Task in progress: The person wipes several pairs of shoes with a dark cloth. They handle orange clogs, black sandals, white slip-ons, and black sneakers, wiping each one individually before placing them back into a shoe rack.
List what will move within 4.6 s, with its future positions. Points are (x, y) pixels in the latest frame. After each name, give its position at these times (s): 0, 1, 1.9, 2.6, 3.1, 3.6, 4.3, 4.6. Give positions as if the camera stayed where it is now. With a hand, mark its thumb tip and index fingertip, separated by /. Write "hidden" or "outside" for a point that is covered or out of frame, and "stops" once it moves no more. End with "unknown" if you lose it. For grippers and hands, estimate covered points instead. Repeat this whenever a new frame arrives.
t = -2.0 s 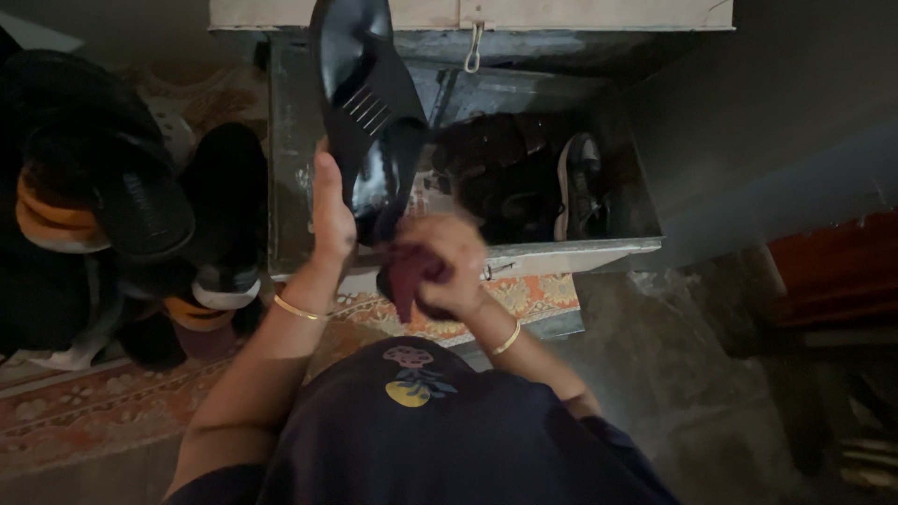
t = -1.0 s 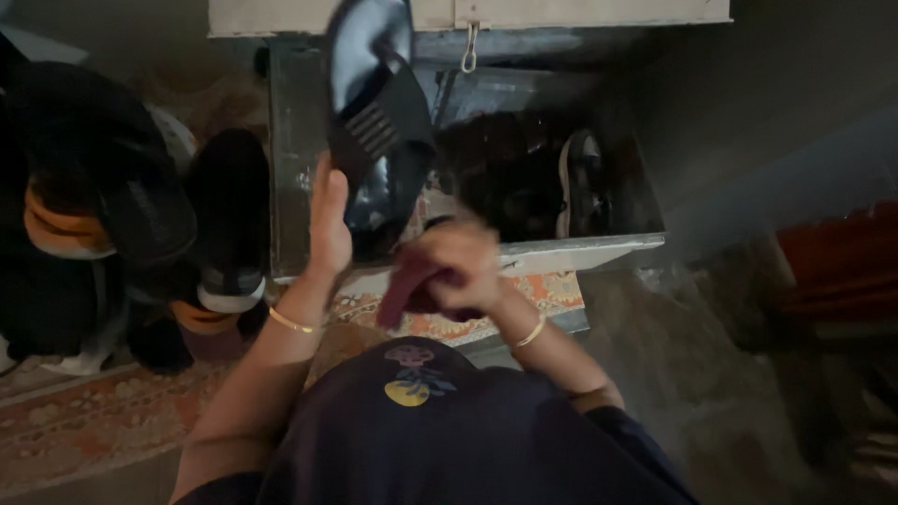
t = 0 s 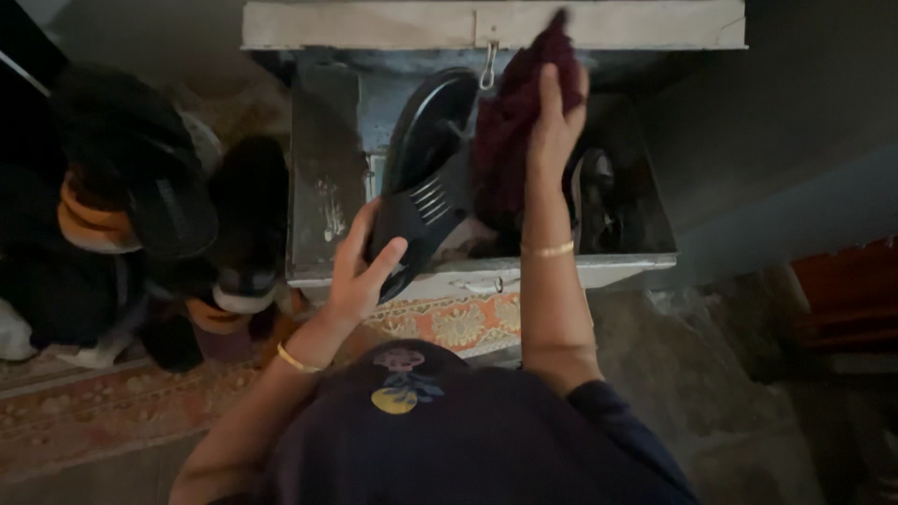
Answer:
black sandal with striped strap: (425, 189) (244, 178) outside outside stops
maroon cloth: (516, 119) (278, 324) (119, 419) (138, 350) (358, 249) (607, 273) (611, 247) (531, 192)
black lace-up shoe: hidden hidden hidden hidden hidden (524, 236) (497, 182) (356, 189)
left hand: (399, 240)/(385, 197) (228, 250)/(201, 205) outside (12, 261)/outside (368, 211)/(371, 191) (510, 239)/(533, 227) (453, 215)/(455, 188) (334, 261)/(309, 242)
right hand: (540, 69)/(550, 48) (278, 304)/(264, 280) (111, 410)/(57, 409) (160, 322)/(116, 313) (330, 288)/(392, 206) (588, 248)/(598, 240) (597, 237)/(603, 230) (545, 180)/(542, 166)

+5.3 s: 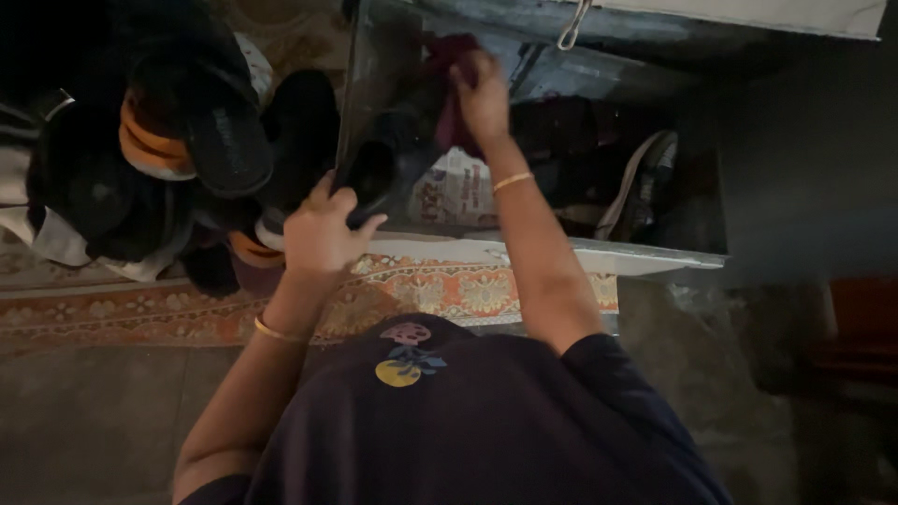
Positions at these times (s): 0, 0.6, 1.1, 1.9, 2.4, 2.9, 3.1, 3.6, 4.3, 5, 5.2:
maroon cloth: (455, 87) (418, 109) (442, 138) (445, 108) (416, 146) (433, 123) (391, 160) (438, 114) (407, 122) (413, 178) (426, 143)
left hand: (384, 221)/(350, 206) (396, 212)/(362, 228) (391, 195)/(362, 221) (389, 207)/(365, 227) (388, 209)/(363, 229) (386, 201)/(363, 222) (388, 209)/(366, 222) (399, 202)/(367, 224) (399, 198)/(365, 219) (392, 212)/(369, 219) (396, 223)/(367, 222)
right hand: (453, 68)/(468, 50) (399, 117)/(400, 79) (428, 137)/(440, 118) (438, 98)/(455, 59) (410, 144)/(408, 105) (418, 103)/(424, 71) (365, 150)/(352, 131) (395, 97)/(402, 70) (350, 134)/(355, 107) (402, 198)/(415, 176) (433, 137)/(469, 123)

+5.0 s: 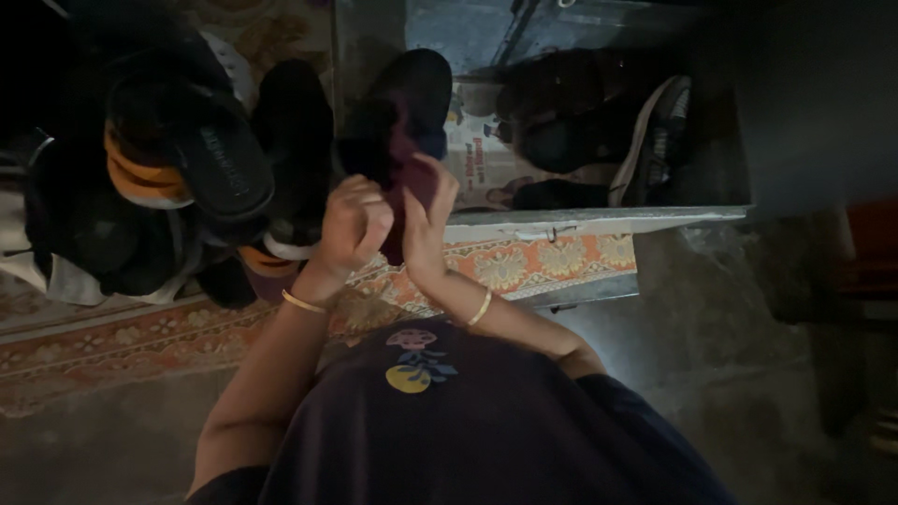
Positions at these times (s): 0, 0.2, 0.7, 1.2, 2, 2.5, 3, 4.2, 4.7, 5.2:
maroon cloth: (413, 171) (423, 128) (417, 121) (358, 329) (364, 257) (481, 185) (382, 65) (517, 215) (509, 309) (509, 309)
black lace-up shoe: (390, 129) (384, 122) (375, 120) (372, 168) (373, 187) (377, 155) (361, 147) (379, 178) (392, 188) (383, 184)
left hand: (394, 215)/(371, 223) (399, 226)/(369, 228) (396, 226)/(376, 192) (258, 206)/(304, 168) (329, 207)/(355, 174) (400, 230)/(380, 231) (396, 223)/(378, 239) (419, 229)/(381, 241) (396, 159)/(379, 151) (371, 135)/(374, 137)
right hand: (403, 194)/(415, 169) (430, 122)/(467, 101) (408, 106)/(443, 81) (368, 341)/(352, 305) (364, 271)/(334, 261) (502, 148)/(491, 139) (363, 47)/(373, 29) (563, 226)/(530, 216) (405, 181)/(409, 162) (418, 151)/(409, 152)

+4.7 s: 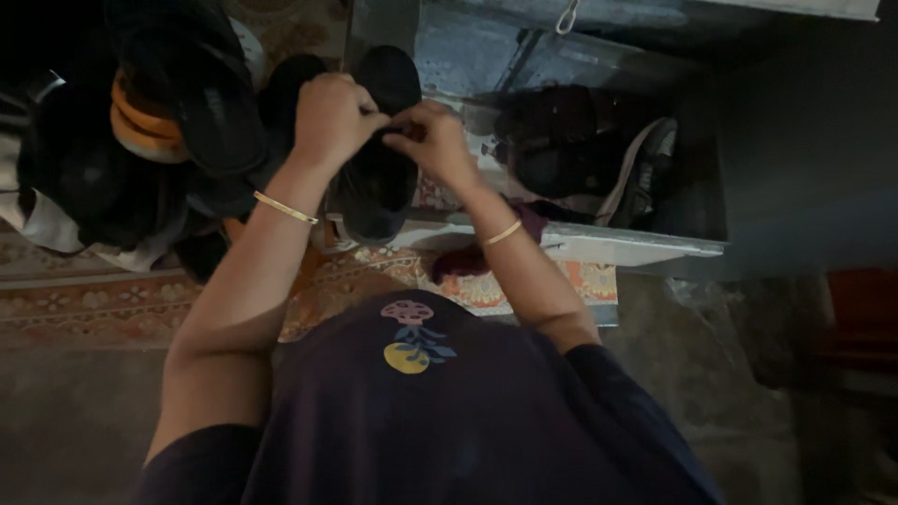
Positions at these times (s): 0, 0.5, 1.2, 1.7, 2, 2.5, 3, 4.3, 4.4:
left hand: (383, 122)/(367, 112) (361, 95)/(364, 99) (323, 64)/(326, 69) (362, 39)/(358, 64) (390, 72)/(375, 82) (373, 68)/(344, 77) (339, 35)/(340, 58) (365, 119)/(369, 107) (361, 116)/(361, 113)
right hand: (389, 140)/(395, 122) (405, 112)/(396, 114) (476, 48)/(464, 68) outside/(434, 18) (434, 57)/(425, 69) (394, 115)/(393, 105) (380, 84)/(379, 104) (385, 78)/(393, 91) (386, 83)/(397, 90)

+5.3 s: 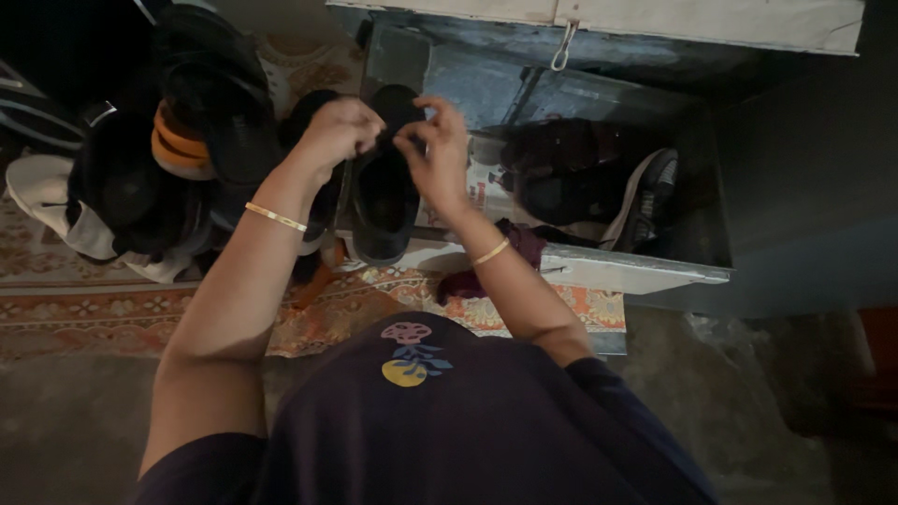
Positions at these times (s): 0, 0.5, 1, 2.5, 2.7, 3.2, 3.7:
maroon cloth: (488, 267) (488, 267) (488, 267) (488, 267) (488, 267) (488, 267) (481, 302)
black lace-up shoe: (384, 175) (384, 175) (386, 175) outside (18, 355) (57, 334) (57, 334)
left hand: (375, 128)/(377, 128) (353, 123)/(340, 108) (360, 186)/(343, 169) outside/(11, 397) (13, 380)/(3, 384) (38, 299)/outside (409, 255)/(411, 235)
right hand: (398, 142)/(404, 136) (419, 172)/(422, 166) (405, 197)/(421, 165) (115, 394)/(98, 363) (131, 394)/(121, 367) (128, 362)/(105, 325) (470, 316)/(482, 272)

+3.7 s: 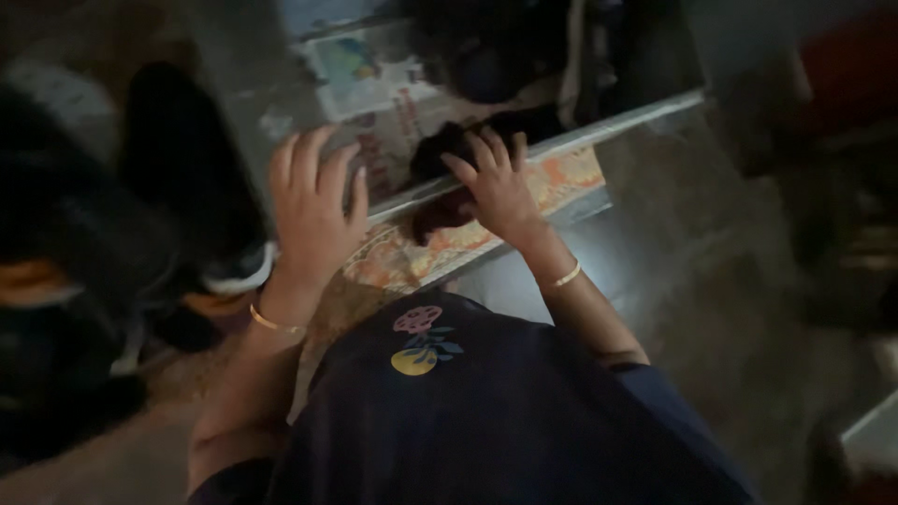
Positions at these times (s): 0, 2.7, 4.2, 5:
maroon cloth: (456, 189) hidden outside (510, 44)
gray striped sneaker with white sole: (589, 63) (454, 16) outside outside
left hand: (359, 170)/(351, 146) (461, 102)/(427, 37) (481, 78)/(453, 15) (459, 39)/outside

